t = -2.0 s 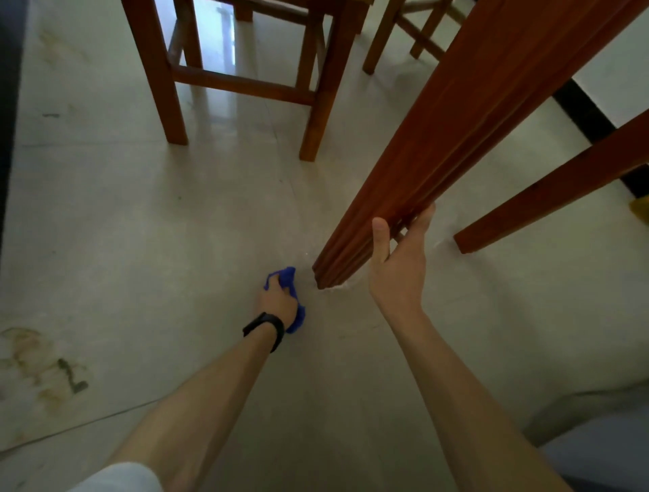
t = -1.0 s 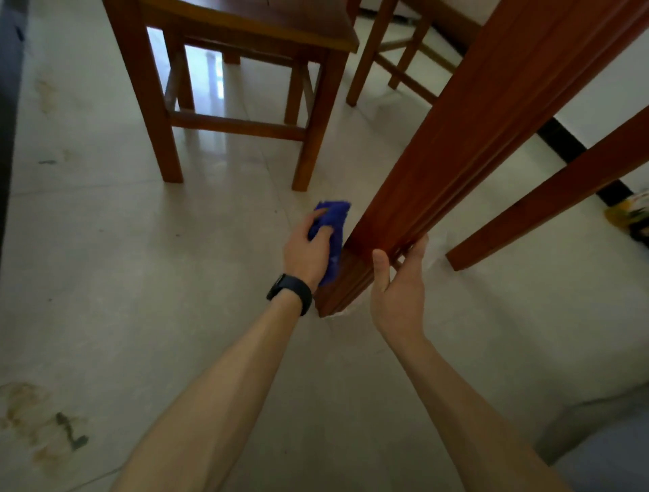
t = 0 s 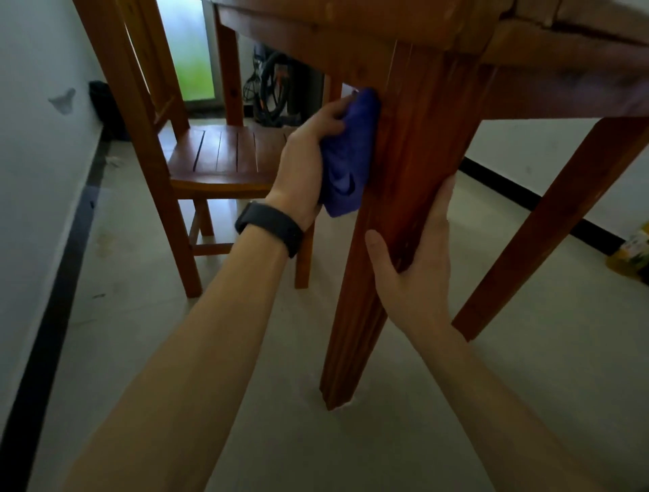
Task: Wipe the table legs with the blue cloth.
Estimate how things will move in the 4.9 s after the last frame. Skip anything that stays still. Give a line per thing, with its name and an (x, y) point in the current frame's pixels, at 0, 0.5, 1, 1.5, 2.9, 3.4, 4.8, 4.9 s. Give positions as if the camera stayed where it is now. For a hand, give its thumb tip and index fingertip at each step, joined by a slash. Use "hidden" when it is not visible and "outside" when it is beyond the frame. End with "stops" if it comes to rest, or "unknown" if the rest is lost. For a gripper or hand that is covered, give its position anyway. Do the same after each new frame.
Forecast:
blue cloth: (348, 154) (322, 346) (314, 415) (461, 364) (585, 177) outside (537, 294) (562, 265)
left hand: (343, 135)/(362, 114) (321, 327)/(330, 339) (320, 405)/(324, 393) (458, 354)/(452, 334) outside outside outside outside
right hand: (373, 227)/(454, 179) (368, 254)/(426, 220) (362, 299)/(403, 253) (457, 367)/(478, 330) (567, 202)/(601, 168) outside (541, 301)/(546, 287) (557, 270)/(571, 258)

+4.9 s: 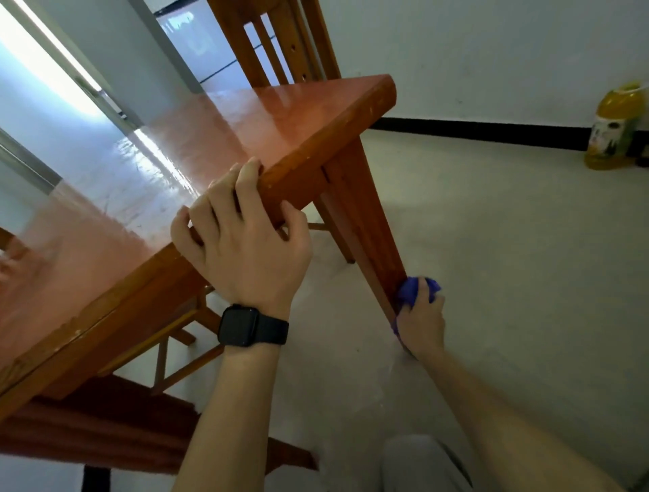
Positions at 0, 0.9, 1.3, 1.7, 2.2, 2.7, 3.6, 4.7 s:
blue cloth: (415, 294) (413, 336) (411, 306) (432, 344) (393, 384) (354, 301) (413, 359) (415, 275)
left hand: (280, 199)/(251, 170) (368, 286)/(338, 256) (380, 282)/(350, 261) unknown
right hand: (408, 304)/(425, 279) (413, 343)/(422, 318) (397, 311)/(414, 297) (424, 351)/(441, 341) (387, 375)/(383, 371) (413, 297)/(424, 285) (404, 274)/(394, 265) (417, 262)/(419, 260)

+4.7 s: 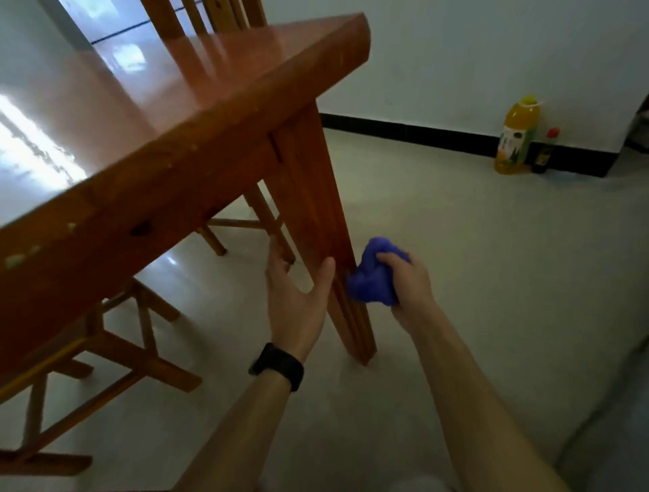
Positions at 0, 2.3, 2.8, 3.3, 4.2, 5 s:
blue cloth: (375, 274) (352, 386) outside hidden outside outside
left hand: (329, 258)/(276, 233) (338, 275)/(303, 256) (370, 464)/(381, 455) unknown
right hand: (376, 259)/(379, 256) (368, 362)/(366, 373) (478, 491)/(442, 458) unknown

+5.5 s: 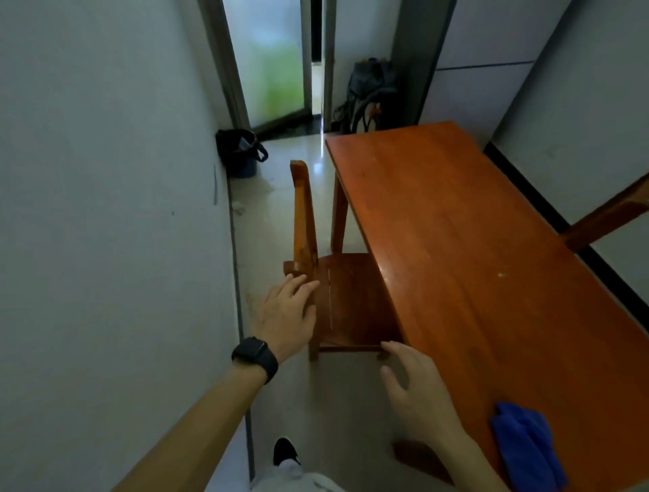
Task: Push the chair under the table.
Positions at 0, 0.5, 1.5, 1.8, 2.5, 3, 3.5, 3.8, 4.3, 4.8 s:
wooden slat-back chair: (324, 279) (324, 279) (321, 258) (323, 253) (326, 253) (339, 246) (348, 241) (347, 238) (408, 216) (408, 216)
left hand: (314, 306)/(314, 281) (313, 215)/(321, 202) (297, 193)/(300, 198) (291, 190)/(299, 191) (303, 203)/(300, 197) (319, 199)/(317, 193) (334, 198)/(330, 191) (340, 194)/(332, 195) (453, 322)/(457, 325) outside
right hand: (381, 366)/(383, 336) (327, 269)/(336, 253) (289, 228)/(304, 243) (291, 231)/(306, 248) (305, 234)/(322, 254) (323, 231)/(338, 257) (335, 228)/(354, 251) (340, 225)/(356, 247) (473, 375)/(473, 373) outside

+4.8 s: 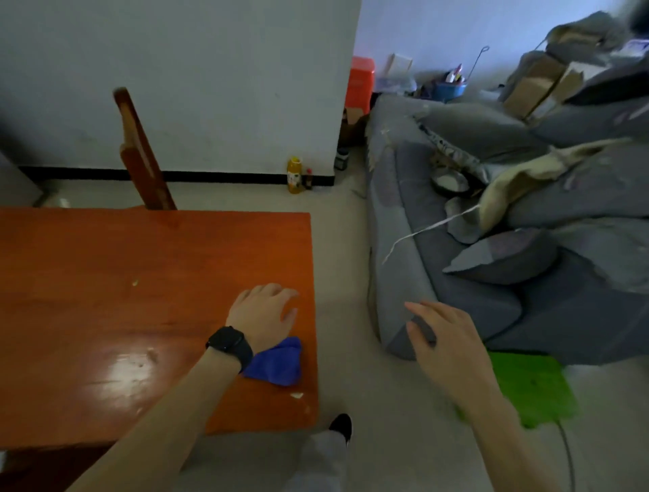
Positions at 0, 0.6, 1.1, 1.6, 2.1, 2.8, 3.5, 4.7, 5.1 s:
wooden slat-back chair: (144, 162) (144, 162) (144, 162) (144, 162) (132, 160) (127, 156) (116, 177) (122, 178) (152, 186)
left hand: (296, 304)/(298, 287) (345, 215)/(340, 210) (286, 153)/(280, 154) (194, 119)/(181, 120) (135, 120)/(120, 141) (137, 108)/(148, 129) (108, 124)/(127, 148) (131, 135)/(118, 145) (259, 156)/(259, 171)
right hand: (411, 328)/(408, 307) (429, 208)/(420, 207) (347, 143)/(342, 145) (234, 91)/(223, 92) (130, 90)/(110, 93) (114, 95)/(108, 114) (60, 124)/(52, 140) (86, 123)/(82, 136) (213, 134)/(210, 143)

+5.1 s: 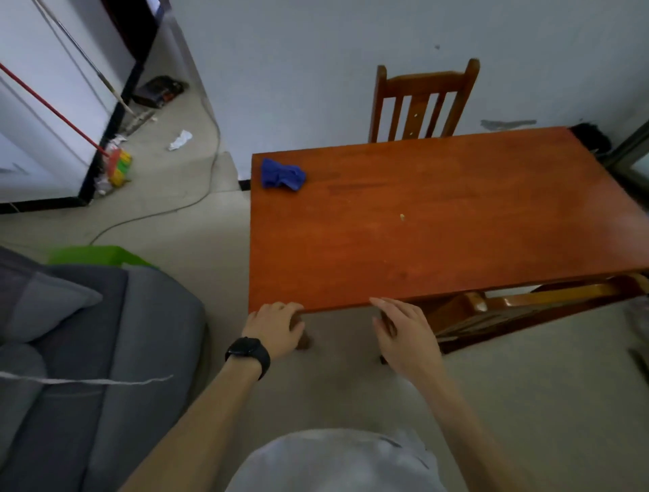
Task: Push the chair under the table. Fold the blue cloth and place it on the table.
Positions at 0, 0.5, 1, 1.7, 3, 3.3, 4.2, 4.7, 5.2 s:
blue cloth: (282, 175) (282, 175) (282, 175) (225, 169) (257, 40) (254, 62) (286, 110) (244, 93) (279, 111)
left hand: (304, 320)/(303, 304) (234, 239)/(237, 228) (245, 166)/(252, 160) (221, 154)/(232, 155) outside outside/(267, 7) (274, 35)/(280, 34) (265, 74)/(278, 57) (264, 89)/(269, 94)
right hand: (376, 319)/(372, 297) (275, 254)/(277, 241) (258, 174)/(274, 168) (225, 168)/(222, 170) outside outside (296, 159)/(296, 154) (251, 56)/(268, 58) (302, 70)/(294, 69)

